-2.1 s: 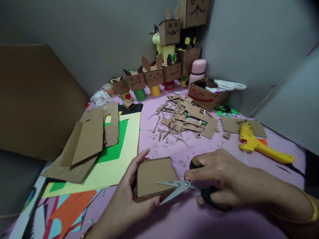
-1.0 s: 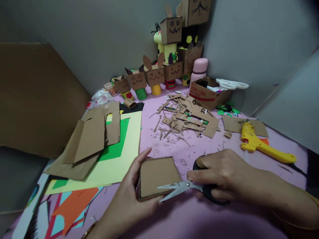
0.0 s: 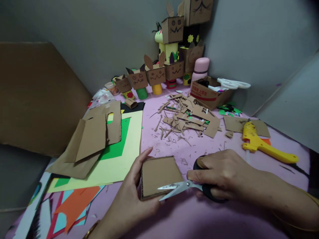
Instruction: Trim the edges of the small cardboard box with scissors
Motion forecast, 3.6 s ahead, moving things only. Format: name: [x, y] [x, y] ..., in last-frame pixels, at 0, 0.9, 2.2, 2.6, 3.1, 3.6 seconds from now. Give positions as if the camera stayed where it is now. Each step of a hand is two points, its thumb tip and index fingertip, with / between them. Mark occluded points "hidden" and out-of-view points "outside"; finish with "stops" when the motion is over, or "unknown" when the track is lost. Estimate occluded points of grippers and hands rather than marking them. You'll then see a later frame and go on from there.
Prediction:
black-handled scissors: [191, 184] [190, 185] [193, 182] [192, 176] [186, 158] [186, 151]
left hand: [164, 197]/[151, 151] [164, 198]/[151, 150] [168, 192]/[151, 149] [164, 188]/[148, 149] [157, 184]/[155, 173] [152, 184]/[146, 179]
right hand: [202, 181]/[190, 183] [204, 178]/[189, 182] [210, 180]/[189, 180] [205, 176]/[186, 174] [181, 167]/[180, 152] [177, 164]/[177, 154]

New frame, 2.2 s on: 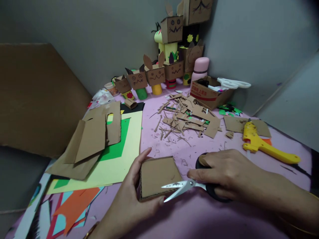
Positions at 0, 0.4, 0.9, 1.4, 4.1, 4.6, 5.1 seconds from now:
small cardboard box: [159, 177] [158, 175] [160, 175] [155, 176] [135, 158] [134, 156] [130, 159]
black-handled scissors: [193, 183] [192, 177] [186, 159] [186, 151] [176, 145] stops
left hand: [168, 194]/[150, 150] [163, 189]/[148, 150] [157, 185]/[154, 175] [152, 185]/[144, 181] [115, 153]/[119, 141] [113, 151]/[123, 144] [113, 152]/[122, 148]
right hand: [210, 181]/[189, 181] [206, 177]/[186, 175] [181, 168]/[180, 153] [177, 165]/[177, 155] [180, 156]/[171, 140] stops

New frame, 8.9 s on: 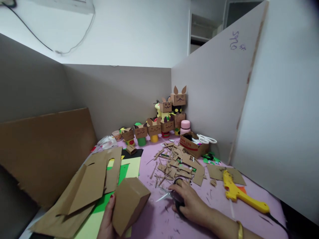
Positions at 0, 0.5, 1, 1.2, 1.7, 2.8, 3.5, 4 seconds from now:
small cardboard box: [130, 203] [130, 204] [130, 204] [130, 203] [130, 204] [137, 213] [138, 217] [127, 206]
black-handled scissors: [172, 193] [172, 193] [171, 193] [172, 193] [172, 194] [186, 195] [181, 193] [176, 190]
left hand: [119, 198]/[125, 193] [123, 197]/[124, 191] [123, 198]/[125, 192] [123, 199]/[125, 193] [122, 197]/[125, 192] [119, 204]/[134, 198] [127, 204]/[128, 188] [117, 209]/[101, 186]
right hand: [176, 210]/[168, 191] [176, 210]/[168, 191] [176, 210]/[168, 192] [176, 210]/[168, 191] [177, 210]/[168, 192] [182, 200]/[181, 187] [175, 200]/[173, 185] [175, 202]/[171, 186]

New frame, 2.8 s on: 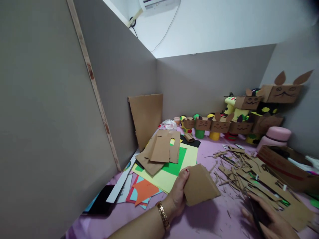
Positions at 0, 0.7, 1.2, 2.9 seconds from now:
small cardboard box: [200, 185] [202, 188] [194, 174] [197, 180]
black-handled scissors: [253, 208] [251, 202] [245, 195] [277, 200]
stack of colored paper and cardboard sheets: [167, 157] [167, 153] [171, 150] [168, 155]
left hand: [187, 169]/[196, 172] [197, 173]/[191, 162] [191, 172]/[174, 149] [199, 185]/[182, 156]
right hand: [246, 210]/[244, 196] [241, 203]/[238, 188] [240, 204]/[236, 187] [282, 211]/[252, 193]

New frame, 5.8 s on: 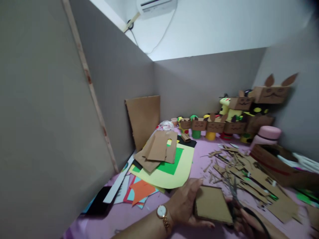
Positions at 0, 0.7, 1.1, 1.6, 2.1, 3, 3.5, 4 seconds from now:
small cardboard box: [212, 204] [212, 204] [206, 185] [201, 182] [242, 227] [248, 225] stops
black-handled scissors: [236, 201] [236, 197] [253, 190] [237, 200] [242, 200] [251, 201] stops
stack of colored paper and cardboard sheets: [163, 156] [163, 156] [163, 156] [163, 156] [163, 156] [171, 145] [170, 138] [172, 151]
left hand: outside/[203, 183] [207, 219]/[202, 181] [201, 192]/[189, 164] [193, 183]/[178, 158] outside/[231, 208] [160, 158]/[158, 156] [156, 144]/[154, 143] [164, 163]/[164, 163]
right hand: [239, 207]/[225, 201] [239, 205]/[222, 196] [261, 199]/[235, 184] [257, 216]/[228, 194] [261, 219]/[223, 196] [261, 210]/[231, 194] [262, 211]/[233, 195] [261, 211]/[230, 192]

